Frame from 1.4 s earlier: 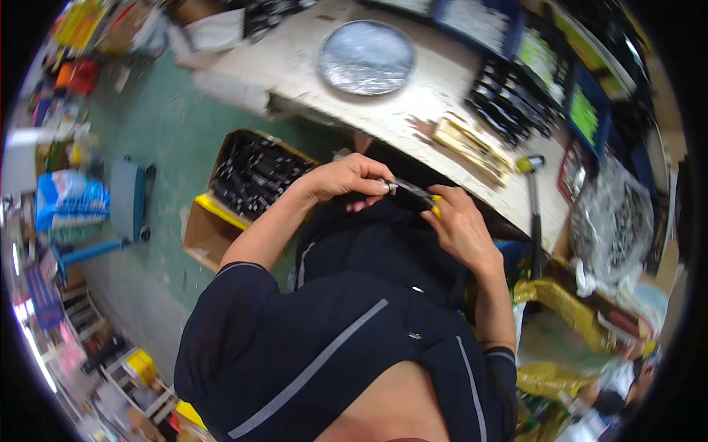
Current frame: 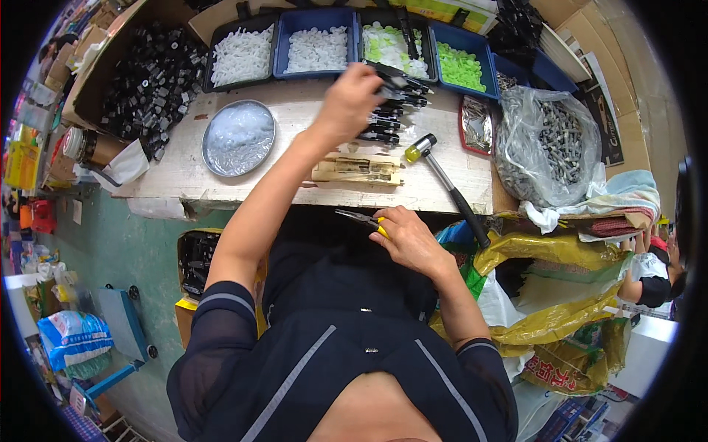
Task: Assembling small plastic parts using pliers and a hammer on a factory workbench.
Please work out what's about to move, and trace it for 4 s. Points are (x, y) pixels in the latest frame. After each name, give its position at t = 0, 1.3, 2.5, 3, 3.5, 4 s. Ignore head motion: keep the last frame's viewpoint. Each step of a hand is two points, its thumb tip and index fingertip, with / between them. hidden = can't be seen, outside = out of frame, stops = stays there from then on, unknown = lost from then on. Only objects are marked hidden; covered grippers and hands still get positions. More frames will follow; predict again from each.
yellow-handled needle-nose pliers: (372, 222) (360, 203) (367, 222) (371, 220) (373, 178) (367, 189)
long black plastic part: (382, 77) (311, 194) hidden hidden hidden hidden
long black plastic part: hidden hidden hidden (399, 76) (320, 173) (315, 180)
left hand: (378, 99)/(379, 83) (322, 191)/(328, 190) (298, 227)/(298, 223) (406, 86)/(413, 76) (324, 160)/(332, 152) (329, 176)/(331, 162)
right hand: (375, 238)/(382, 228) (358, 220)/(371, 215) (367, 237)/(373, 225) (374, 234)/(382, 224) (369, 196)/(375, 184) (361, 204)/(369, 189)

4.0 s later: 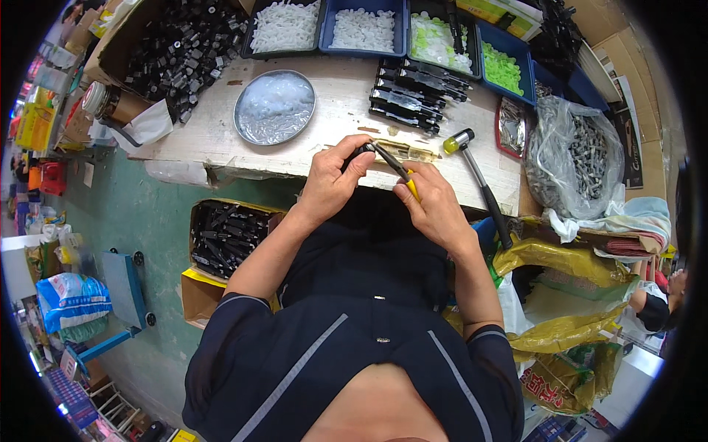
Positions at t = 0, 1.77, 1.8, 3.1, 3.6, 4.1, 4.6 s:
yellow-handled needle-nose pliers: (404, 175) (375, 224) (373, 223) (390, 199) (433, 191) (420, 165) (410, 180)
long black plastic part: hidden hidden hidden hidden (431, 76) (374, 149) (364, 160)
left hand: (370, 156)/(372, 142) (234, 226)/(233, 208) (235, 226)/(234, 206) (264, 137)/(262, 136) (435, 102)/(437, 90) (385, 137)/(391, 128) (378, 160)/(380, 148)
right hand: (398, 188)/(405, 175) (379, 237)/(386, 224) (378, 238)/(385, 224) (390, 213)/(399, 205) (427, 205)/(437, 201) (415, 180)/(420, 173) (404, 195)/(413, 195)

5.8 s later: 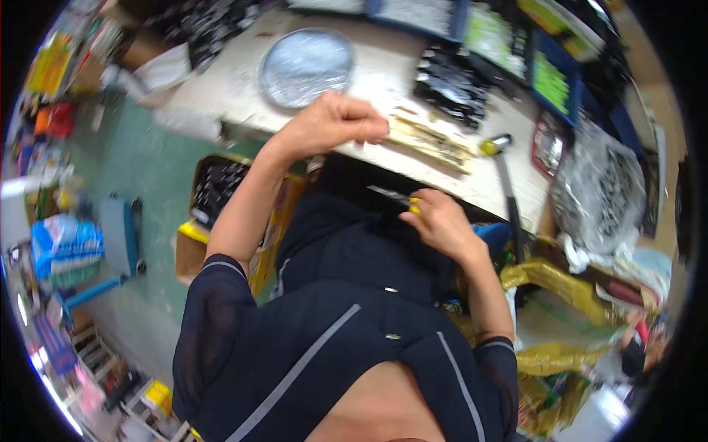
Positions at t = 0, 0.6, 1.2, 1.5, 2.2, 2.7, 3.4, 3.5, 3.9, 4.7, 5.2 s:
yellow-handled needle-nose pliers: (405, 200) (420, 199) (439, 162) (431, 177) (417, 180) (410, 185) (410, 184) (409, 187) (400, 192) (415, 200) (435, 192)
long black plastic part: hidden (463, 27) (395, 136) (383, 149) (350, 175) (354, 162) (352, 159) (352, 160) (340, 169) hidden hidden
left hand: (383, 132)/(385, 135) (466, 36)/(467, 24) (405, 137)/(410, 126) (397, 148)/(400, 148) (360, 144)/(379, 148) (364, 154)/(373, 145) (362, 158)/(370, 145) (363, 158)/(369, 145) (356, 166)/(362, 157) (249, 236)/(250, 233) (459, 112)/(460, 97)
right hand: (407, 218)/(417, 209) (419, 215)/(430, 210) (430, 176)/(438, 170) (424, 192)/(436, 191) (411, 198)/(421, 187) (404, 200)/(417, 193) (404, 201)/(417, 192) (402, 204)/(417, 198) (398, 209)/(413, 208) (413, 214)/(424, 205) (430, 209)/(442, 204)

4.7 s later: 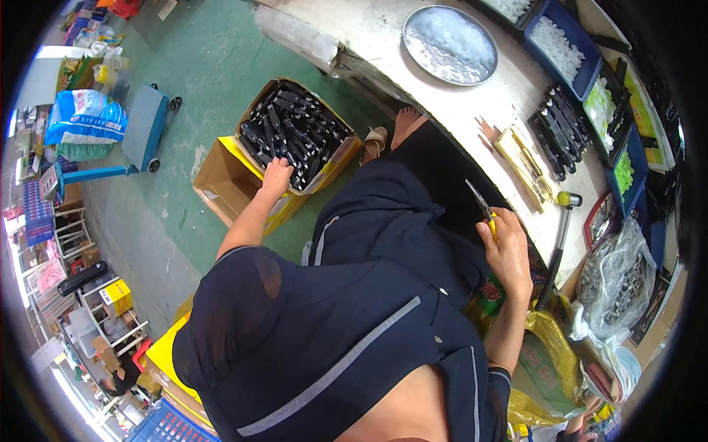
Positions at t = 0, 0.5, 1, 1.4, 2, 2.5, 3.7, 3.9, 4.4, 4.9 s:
yellow-handled needle-nose pliers: (487, 212) (511, 213) (543, 204) (531, 180) (526, 185) (503, 200) (487, 212) (514, 208) (546, 215) (530, 185)
long black plastic part: hidden hidden (536, 98) (509, 135) (503, 138) (459, 170) hidden hidden hidden hidden
long black plastic part: hidden hidden hidden hidden hidden hidden hidden hidden (559, 109) (507, 142)
left hand: (287, 176)/(289, 174) (556, 155)/(562, 144) (550, 93)/(559, 80) (522, 144)/(526, 131) (520, 149)/(527, 133) (484, 155)/(485, 171) (361, 128)/(361, 125) (497, 133)/(500, 125) (550, 113)/(556, 109) (517, 146)/(521, 135)
right hand: (482, 224)/(491, 220) (502, 226)/(510, 226) (534, 212)/(535, 207) (522, 189)/(527, 182) (517, 194)/(522, 192) (494, 214)/(506, 218) (481, 226)/(490, 221) (504, 220)/(513, 220) (535, 226)/(541, 223) (522, 193)/(527, 187)

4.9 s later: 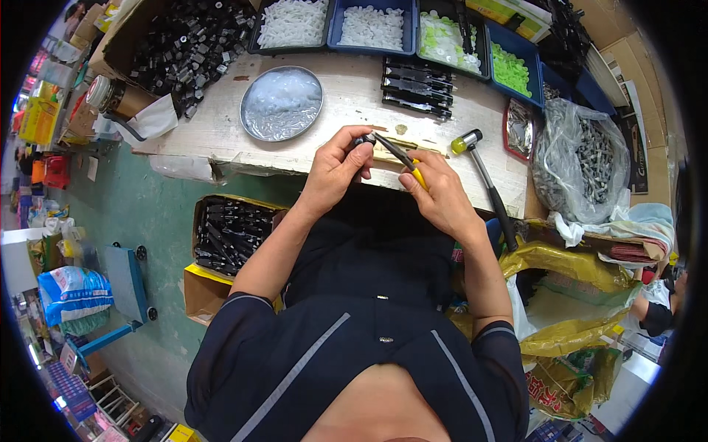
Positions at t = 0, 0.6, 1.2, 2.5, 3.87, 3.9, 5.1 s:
yellow-handled needle-nose pliers: (409, 165) (404, 189) (379, 206) (400, 206) (402, 199) (400, 200) (431, 186)
long black plastic part: (360, 150) (347, 192) (239, 233) hidden hidden hidden hidden
long black plastic part: hidden hidden hidden (417, 77) (342, 203) (338, 205) hidden
left hand: (367, 147)/(371, 133) (359, 168)/(368, 175) (247, 234)/(245, 226) (426, 103)/(427, 90) (350, 179)/(364, 191) (347, 182)/(361, 194) (411, 110)/(412, 94)
right hand: (404, 177)/(410, 168) (402, 206)/(416, 204) (380, 223)/(388, 210) (400, 224)/(411, 213) (400, 216)/(414, 209) (399, 217)/(413, 210) (425, 202)/(436, 193)

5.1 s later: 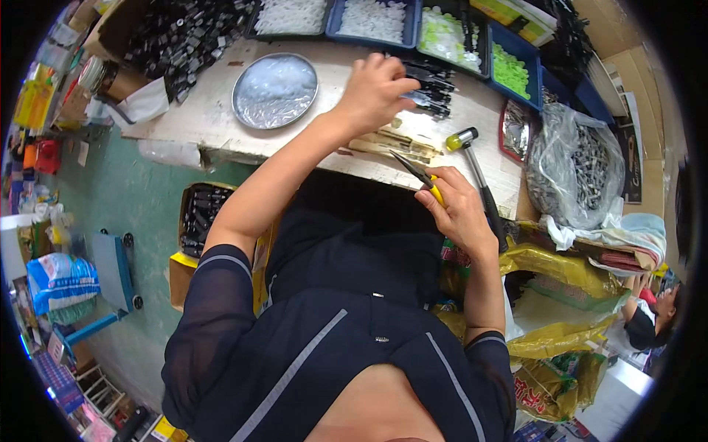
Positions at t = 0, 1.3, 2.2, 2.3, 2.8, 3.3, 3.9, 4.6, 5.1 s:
yellow-handled needle-nose pliers: (426, 181) (418, 157) (387, 190) (396, 194) (382, 201) (379, 200) (382, 202) stops
long black plastic part: hidden (367, 133) (328, 192) (259, 221) hidden hidden hidden hidden hidden
left hand: (409, 103)/(412, 87) (383, 137)/(387, 127) (334, 186)/(338, 182) (286, 196)/(283, 187) (210, 225)/(200, 213) (223, 236)/(217, 224) (210, 239)/(201, 231) (215, 239)/(206, 243) (207, 230)/(192, 226)
right hand: (419, 197)/(431, 188) (410, 172)/(418, 167) (386, 212)/(396, 196) (390, 214)/(400, 201) (379, 218)/(393, 207) (377, 218)/(392, 206) (379, 220)/(395, 208) stops

